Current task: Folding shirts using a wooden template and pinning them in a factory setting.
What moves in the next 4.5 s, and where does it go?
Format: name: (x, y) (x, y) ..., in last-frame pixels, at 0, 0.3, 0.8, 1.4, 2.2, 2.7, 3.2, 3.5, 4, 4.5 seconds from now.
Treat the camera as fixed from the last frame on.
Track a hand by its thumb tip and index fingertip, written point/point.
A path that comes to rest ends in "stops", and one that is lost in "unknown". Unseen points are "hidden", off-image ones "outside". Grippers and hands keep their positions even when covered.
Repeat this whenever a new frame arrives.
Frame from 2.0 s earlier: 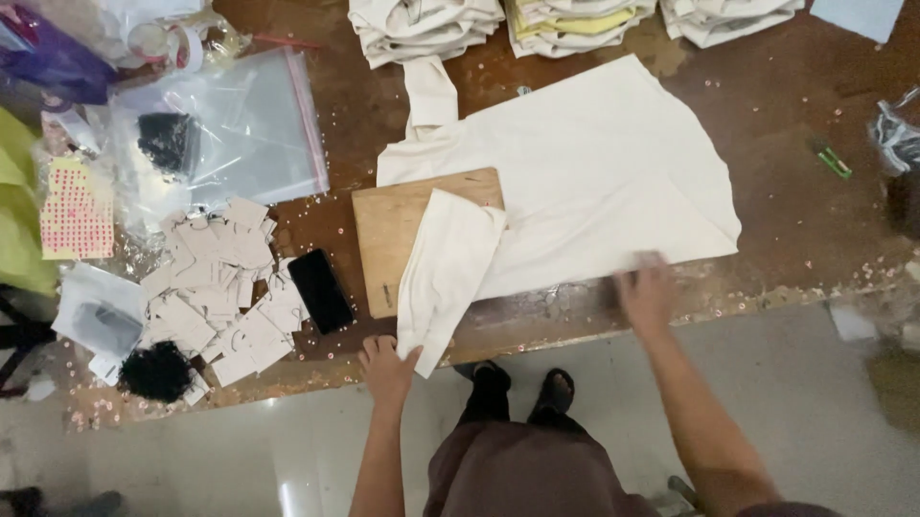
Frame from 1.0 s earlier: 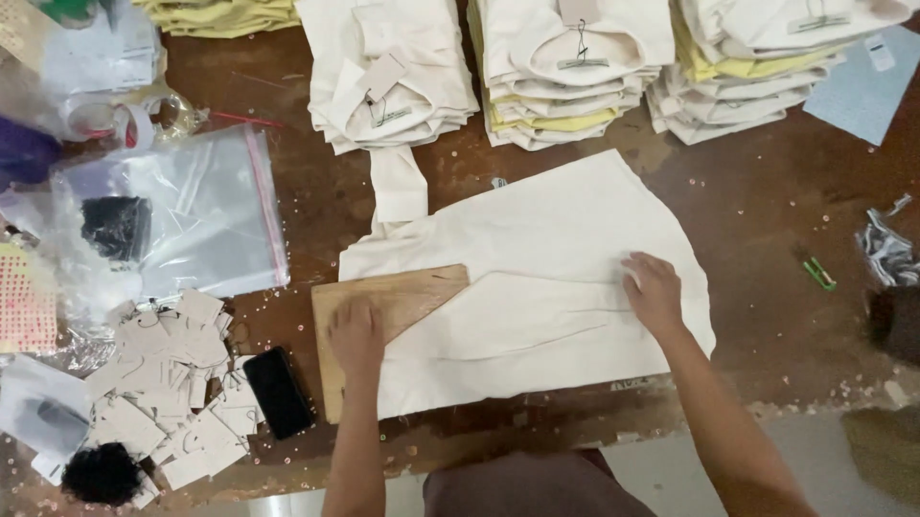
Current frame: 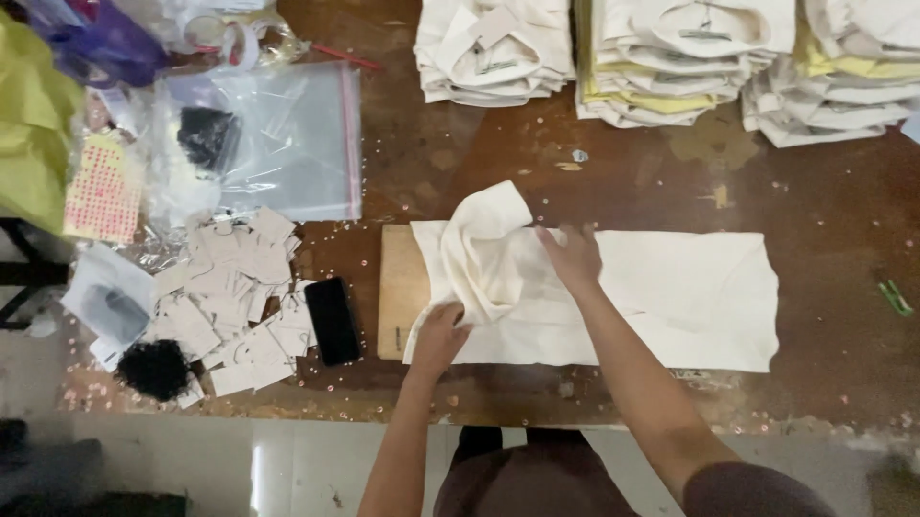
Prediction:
cream long-sleeved shirt: (589, 294) (580, 307) (572, 318) (585, 302) (593, 317) (587, 312) (591, 300) (594, 292) (569, 292) (557, 299)
left hand: (470, 327)/(462, 312) (459, 329)/(452, 315) (462, 368)/(458, 349) (462, 342)/(451, 315) (462, 351)/(459, 327) (483, 345)/(474, 320) (594, 315)/(574, 294) (759, 379)/(761, 332) (728, 364)/(731, 343) (688, 367)/(645, 364)
right hand: (542, 233)/(560, 235) (491, 270)/(500, 257) (520, 227)/(534, 195) (486, 216)/(494, 209) (490, 224)/(501, 218) (507, 286)/(513, 264) (772, 273)/(789, 253) (756, 256)/(763, 226) (725, 255)/(718, 256) (710, 308)/(684, 302)

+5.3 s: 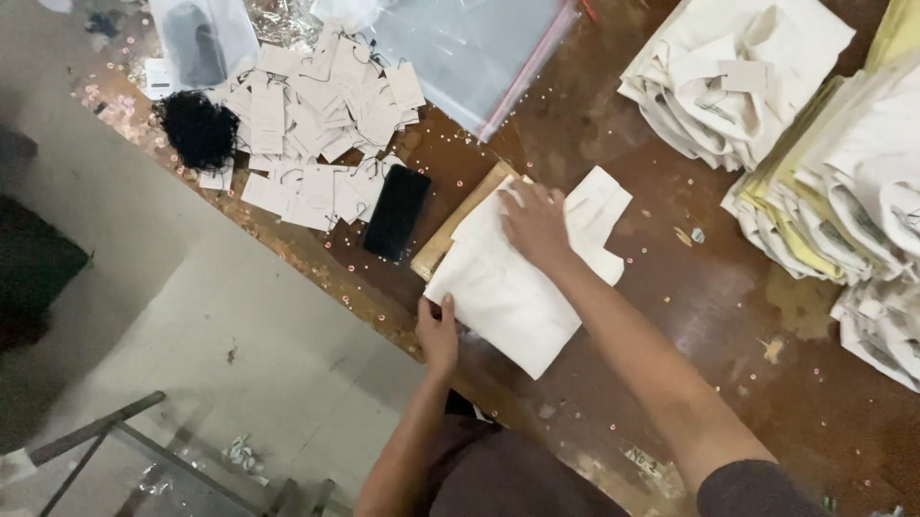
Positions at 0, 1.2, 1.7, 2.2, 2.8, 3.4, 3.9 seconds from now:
cream long-sleeved shirt: (520, 280) (517, 280) (520, 278) (509, 272) (488, 240) stops
wooden folding board: (457, 223) (577, 359) (691, 390) (750, 370) stops
paper hang tag with string: hidden hidden hidden hidden (393, 63) (489, 313) (518, 409)
left hand: (451, 298)/(434, 295) (523, 396)/(500, 379) (516, 380)/(495, 372) (456, 315)/(445, 310) (408, 64)/(388, 58) (498, 311)/(499, 312) (545, 396)/(553, 386)
right hand: (507, 219)/(505, 198) (584, 388)/(579, 387) (756, 451)/(761, 454) (480, 308)/(500, 273) (446, 230)/(474, 204) (511, 300)/(517, 271) (542, 377)/(532, 339)

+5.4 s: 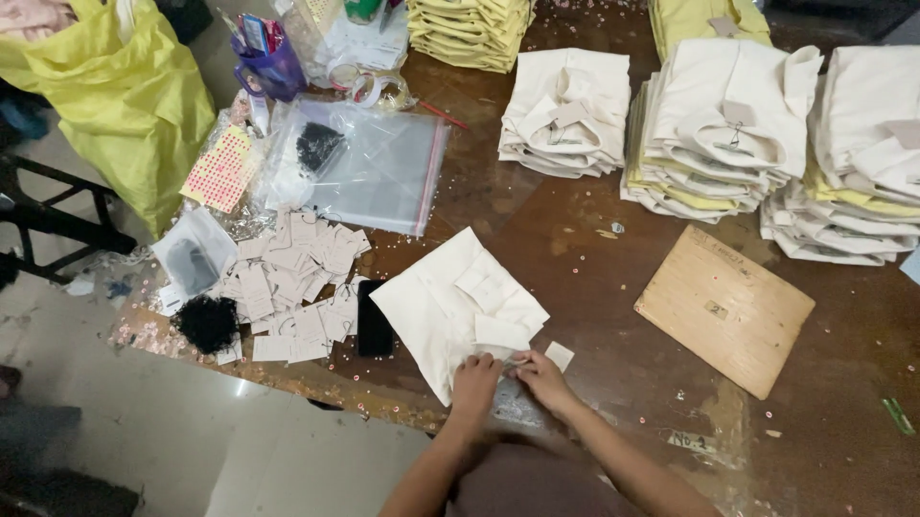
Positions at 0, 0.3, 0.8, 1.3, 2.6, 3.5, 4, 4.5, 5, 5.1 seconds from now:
cream long-sleeved shirt: (460, 309) (459, 306) (459, 304) (458, 308) (461, 309) (461, 311) (459, 311) (461, 314) (471, 269) (475, 269)
paper hang tag with string: (559, 356) (540, 367) (539, 366) (528, 375) hidden hidden hidden hidden (474, 295) (474, 295)
left hand: (496, 373)/(494, 368) (496, 364)/(495, 366) (496, 371)/(495, 374) (493, 368)/(497, 364) (502, 368)/(478, 334) (507, 368)/(501, 336) (503, 360)/(499, 343) (484, 389)/(482, 370) (442, 355)/(452, 333) (444, 350)/(454, 330)
right hand: (517, 369)/(510, 359) (498, 370)/(494, 370) (506, 376)/(501, 380) (498, 385)/(492, 372) (512, 372)/(507, 374) (511, 365)/(507, 369) (513, 364)/(513, 366) (505, 357)/(499, 347) (510, 307)/(515, 285) (510, 306)/(518, 284)

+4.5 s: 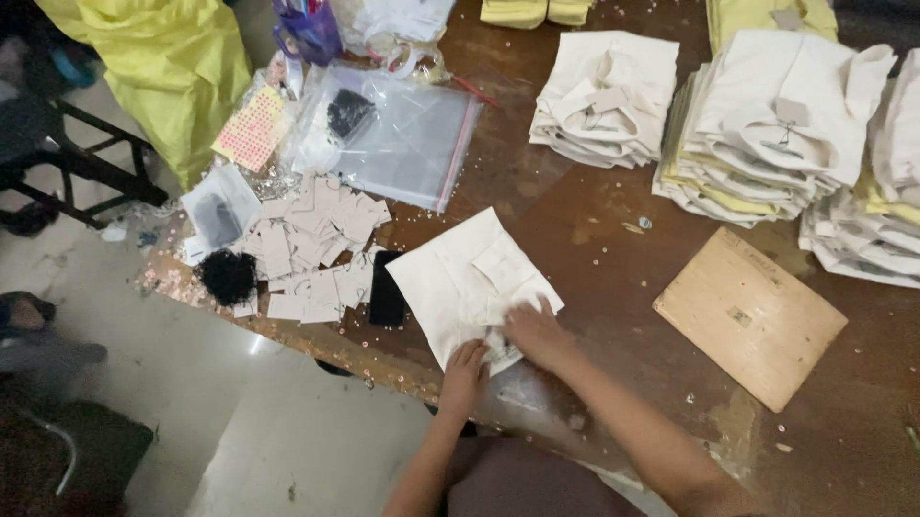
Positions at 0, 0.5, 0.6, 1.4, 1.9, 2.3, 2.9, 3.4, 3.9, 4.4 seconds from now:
cream long-sleeved shirt: (471, 287) (488, 245) (492, 245) (517, 338) (612, 82) (602, 93) stops
paper hang tag with string: hidden (487, 269) (487, 269) (525, 357) (614, 100) (603, 78) stops
left hand: (487, 363)/(488, 343) (449, 325)/(461, 304) (451, 320)/(463, 302) (520, 323)/(485, 306) (594, 64)/(551, 36) (548, 288)/(549, 270) outside outside outside outside
right hand: (512, 333)/(507, 323) (522, 285)/(529, 264) (522, 284)/(533, 262) (555, 322)/(574, 318) (670, 52)/(701, 50) (590, 307)/(597, 299) outside outside outside outside

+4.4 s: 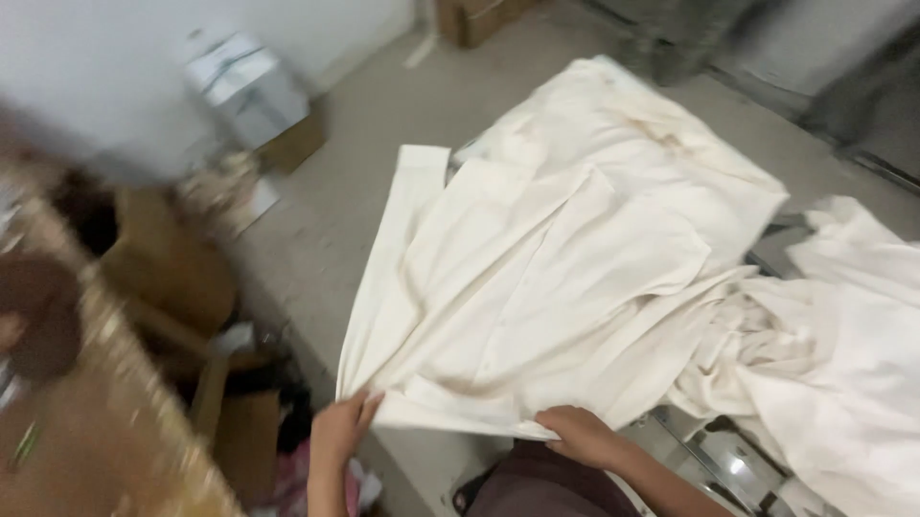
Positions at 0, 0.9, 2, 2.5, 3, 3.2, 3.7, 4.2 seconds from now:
cream long-sleeved shirt: (510, 302) outside outside outside outside outside outside outside
left hand: (384, 402)/(373, 401) outside outside outside outside outside outside outside
right hand: (546, 445)/(535, 429) outside outside outside outside outside outside outside

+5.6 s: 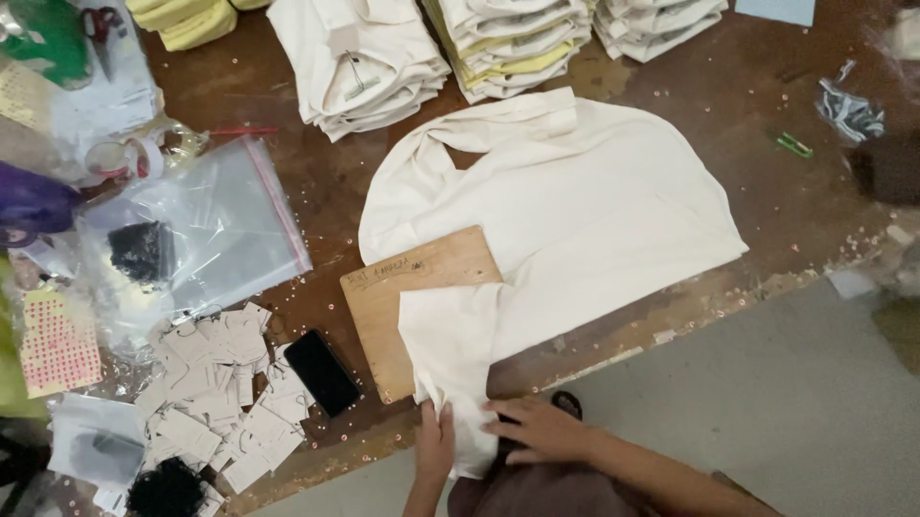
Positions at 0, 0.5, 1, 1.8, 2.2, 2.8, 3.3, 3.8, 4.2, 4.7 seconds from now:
cream long-sleeved shirt: (553, 237) (559, 221) (555, 196) (561, 245) (553, 257) (552, 268) (560, 265) (553, 265) (552, 262) (528, 272)
left hand: (447, 407)/(440, 397) (426, 312)/(440, 309) (445, 311)/(435, 316) (447, 311)/(442, 309) (447, 314)/(440, 315) (433, 337)/(451, 326) (462, 329)/(447, 310) (577, 275)/(550, 258) (736, 260)/(715, 233) (649, 285)/(640, 279)
right hand: (504, 460)/(484, 428) (493, 210)/(482, 171) (651, 141)/(642, 121) (703, 230)/(695, 227) (497, 146)/(515, 141) (452, 250)/(469, 187) (449, 287)/(446, 256) (718, 179)/(727, 157) (676, 185)/(672, 174) (680, 224)/(655, 225)

